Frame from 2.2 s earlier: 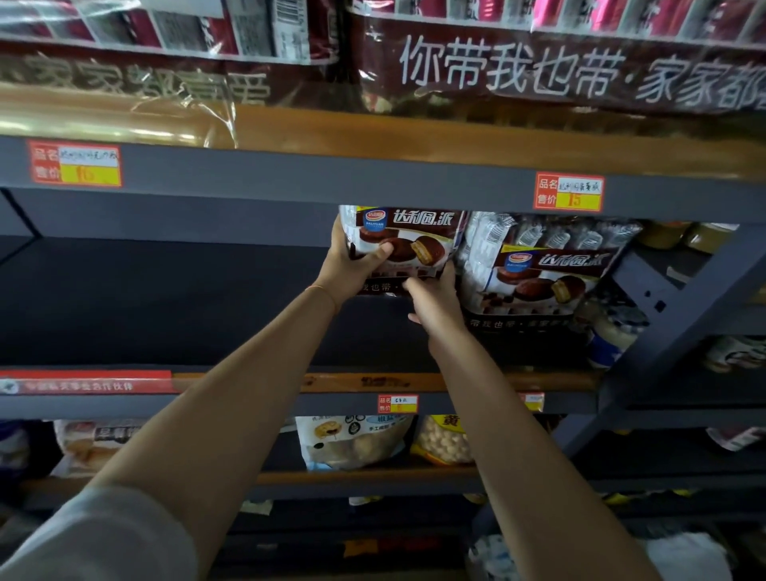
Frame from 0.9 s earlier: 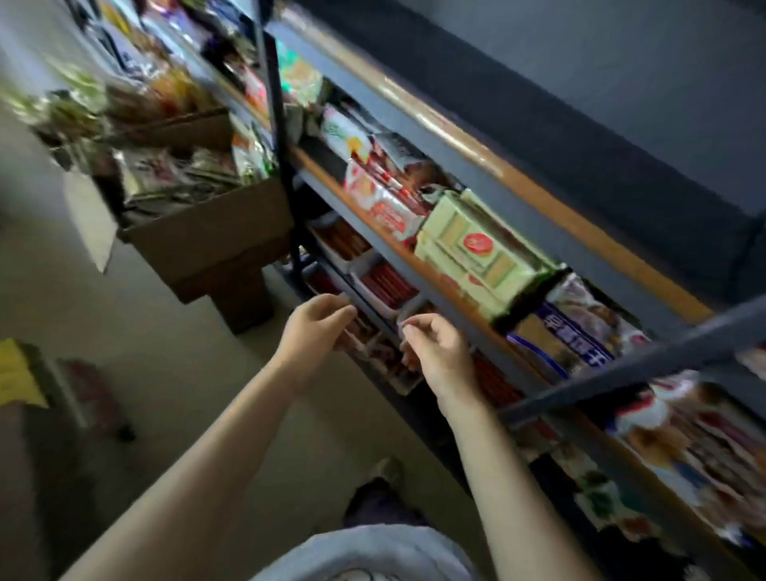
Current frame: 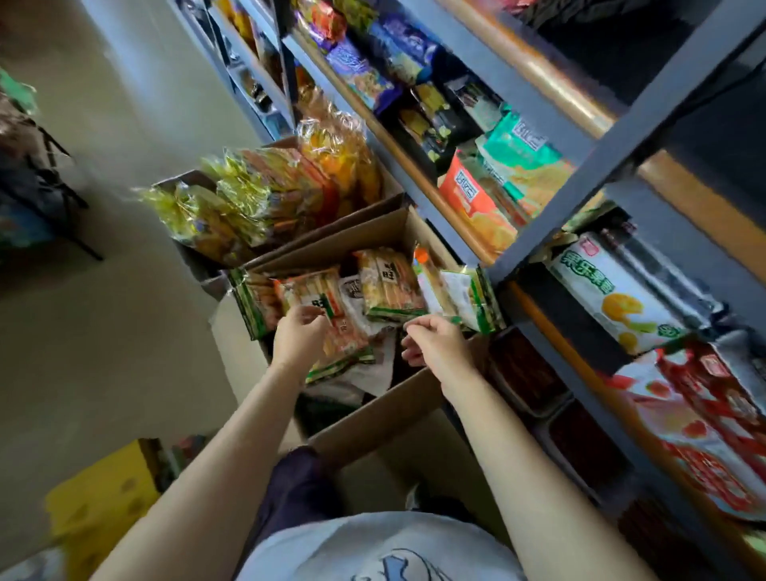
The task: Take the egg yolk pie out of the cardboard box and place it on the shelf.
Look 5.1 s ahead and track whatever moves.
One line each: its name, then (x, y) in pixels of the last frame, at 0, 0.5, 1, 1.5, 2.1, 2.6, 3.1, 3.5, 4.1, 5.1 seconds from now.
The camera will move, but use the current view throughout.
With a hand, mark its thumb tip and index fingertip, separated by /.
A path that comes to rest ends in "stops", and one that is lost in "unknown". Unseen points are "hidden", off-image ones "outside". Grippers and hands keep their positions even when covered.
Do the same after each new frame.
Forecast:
rice cracker pack, orange and green: (326, 317) (317, 321) (335, 260) (335, 285) stops
yellow egg yolk pie bag: (275, 192) (275, 192) (275, 192) (275, 192) (248, 162) (361, 260) outside hidden hidden hidden
left hand: (323, 313)/(322, 309) (297, 301)/(290, 296) (300, 267)/(304, 276) (251, 222)/(257, 223) (223, 139)/(228, 134) (342, 144)/(348, 147) outside unknown
right hand: (411, 329)/(406, 331) (330, 327)/(348, 354) (337, 304)/(349, 292) (339, 288)/(354, 302) (312, 195)/(310, 190) (378, 205)/(388, 204) outside unknown

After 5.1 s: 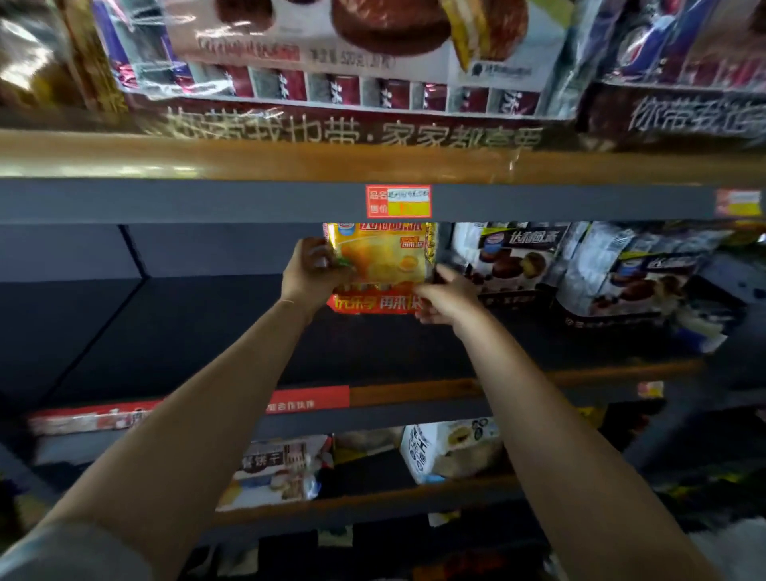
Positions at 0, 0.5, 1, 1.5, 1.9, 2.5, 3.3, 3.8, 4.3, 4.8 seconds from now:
yellow egg yolk pie bag: (381, 261) (387, 247) stops
left hand: (356, 270)/(330, 244) (388, 287)/(359, 235) (366, 280)/(341, 267) outside outside unknown
right hand: (410, 287)/(424, 268) (392, 288)/(416, 259) (392, 294)/(391, 289) outside outside outside unknown

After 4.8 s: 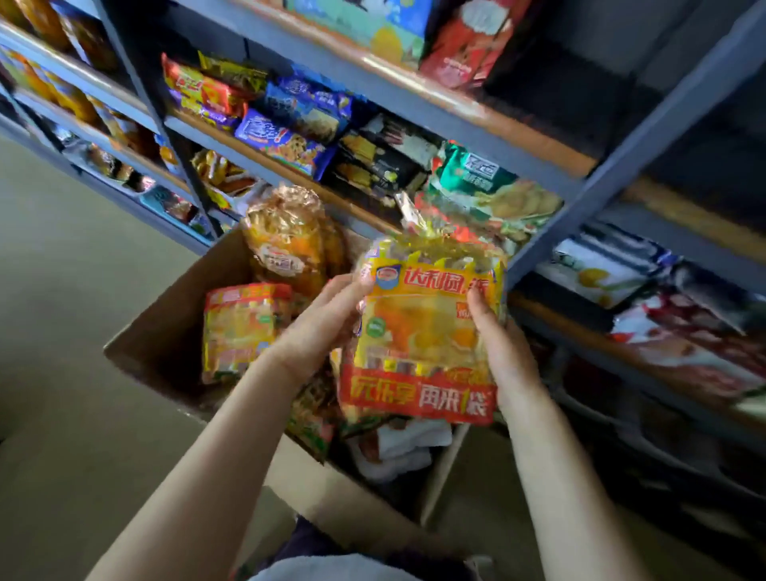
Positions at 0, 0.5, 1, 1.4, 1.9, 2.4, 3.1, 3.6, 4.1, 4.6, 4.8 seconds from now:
yellow egg yolk pie bag: (421, 329) outside outside outside outside outside outside outside stops
left hand: (377, 276)/(379, 285) outside outside outside outside outside outside outside outside outside (623, 546)/(624, 535)
right hand: (469, 282)/(459, 296) outside outside outside outside outside outside outside outside outside (671, 495)/(662, 495)

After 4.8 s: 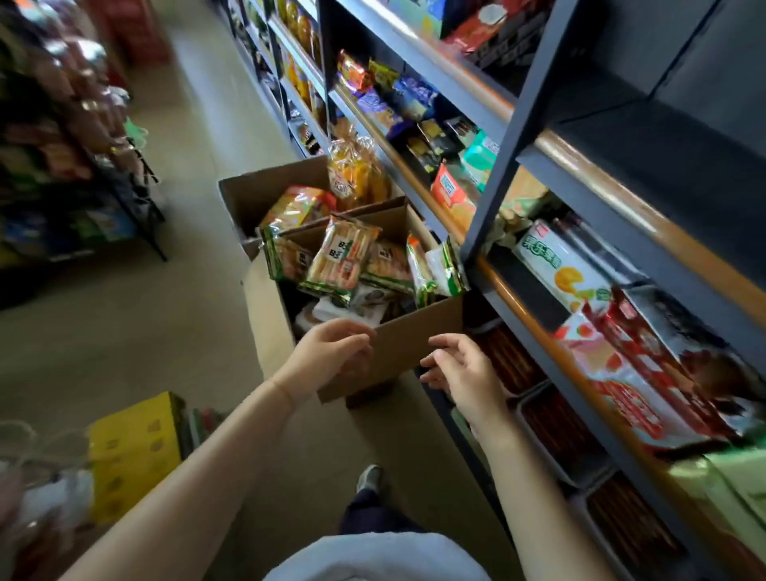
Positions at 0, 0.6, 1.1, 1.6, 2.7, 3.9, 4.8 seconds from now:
yellow egg yolk pie bag: (297, 211) (297, 211) (292, 207) (282, 155) outside hidden hidden
left hand: (366, 340)/(374, 338) (266, 202)/(268, 200) (256, 216)/(252, 203) (256, 170)/(255, 172) outside unknown
right hand: (438, 355)/(429, 346) (310, 194)/(307, 192) (290, 203)/(314, 220) (291, 157)/(310, 161) outside unknown

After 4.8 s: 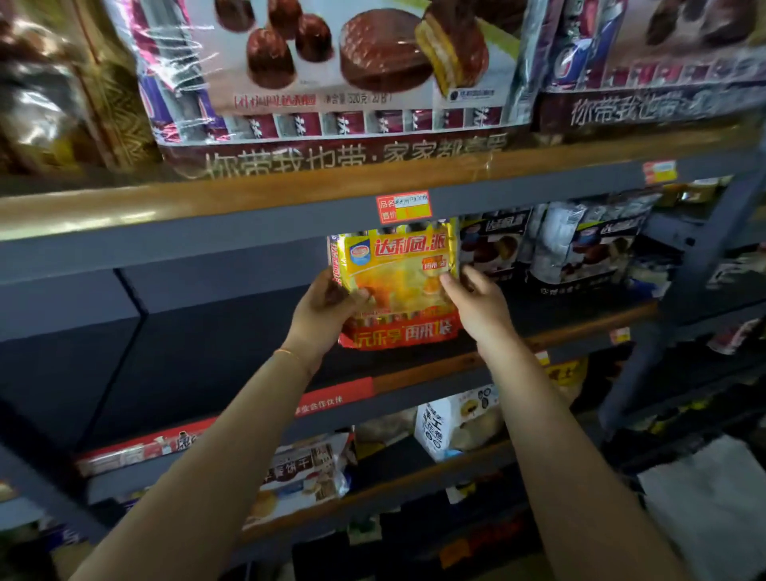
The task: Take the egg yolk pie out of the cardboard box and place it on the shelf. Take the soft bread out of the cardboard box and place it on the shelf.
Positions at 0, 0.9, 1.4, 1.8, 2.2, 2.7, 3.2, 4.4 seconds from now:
yellow egg yolk pie bag: (397, 285) (404, 283) (403, 281) (423, 270) stops
left hand: (367, 293)/(356, 277) (380, 283)/(357, 268) (381, 284)/(362, 265) (315, 324)/(315, 312) outside unknown
right hand: (443, 269)/(454, 263) (457, 272)/(471, 259) (452, 273)/(471, 268) (378, 316)/(390, 299) outside unknown

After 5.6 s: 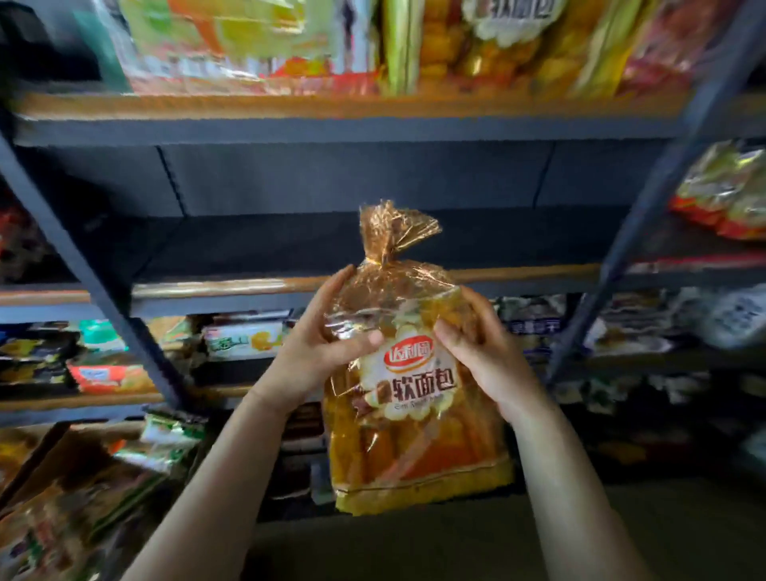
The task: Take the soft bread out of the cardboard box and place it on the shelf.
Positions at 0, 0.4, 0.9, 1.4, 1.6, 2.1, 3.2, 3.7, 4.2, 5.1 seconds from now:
orange soft bread bag: (413, 389) (540, 371) (715, 343) outside outside (750, 222) (678, 183) (670, 173) (721, 173) hidden
left hand: (382, 338)/(359, 276) (528, 301)/(526, 280) (748, 280)/(730, 247) outside outside/(760, 228) (764, 201)/(691, 218) (677, 191)/(648, 170) (660, 193)/(623, 175) (694, 203)/(696, 202) (303, 468)/(305, 461)
right hand: (435, 321)/(441, 287) (554, 275)/(547, 252) (758, 261)/outside outside outside outside (709, 196)/(713, 181) (685, 194)/(702, 178) (721, 203)/(720, 199) (356, 432)/(350, 428)

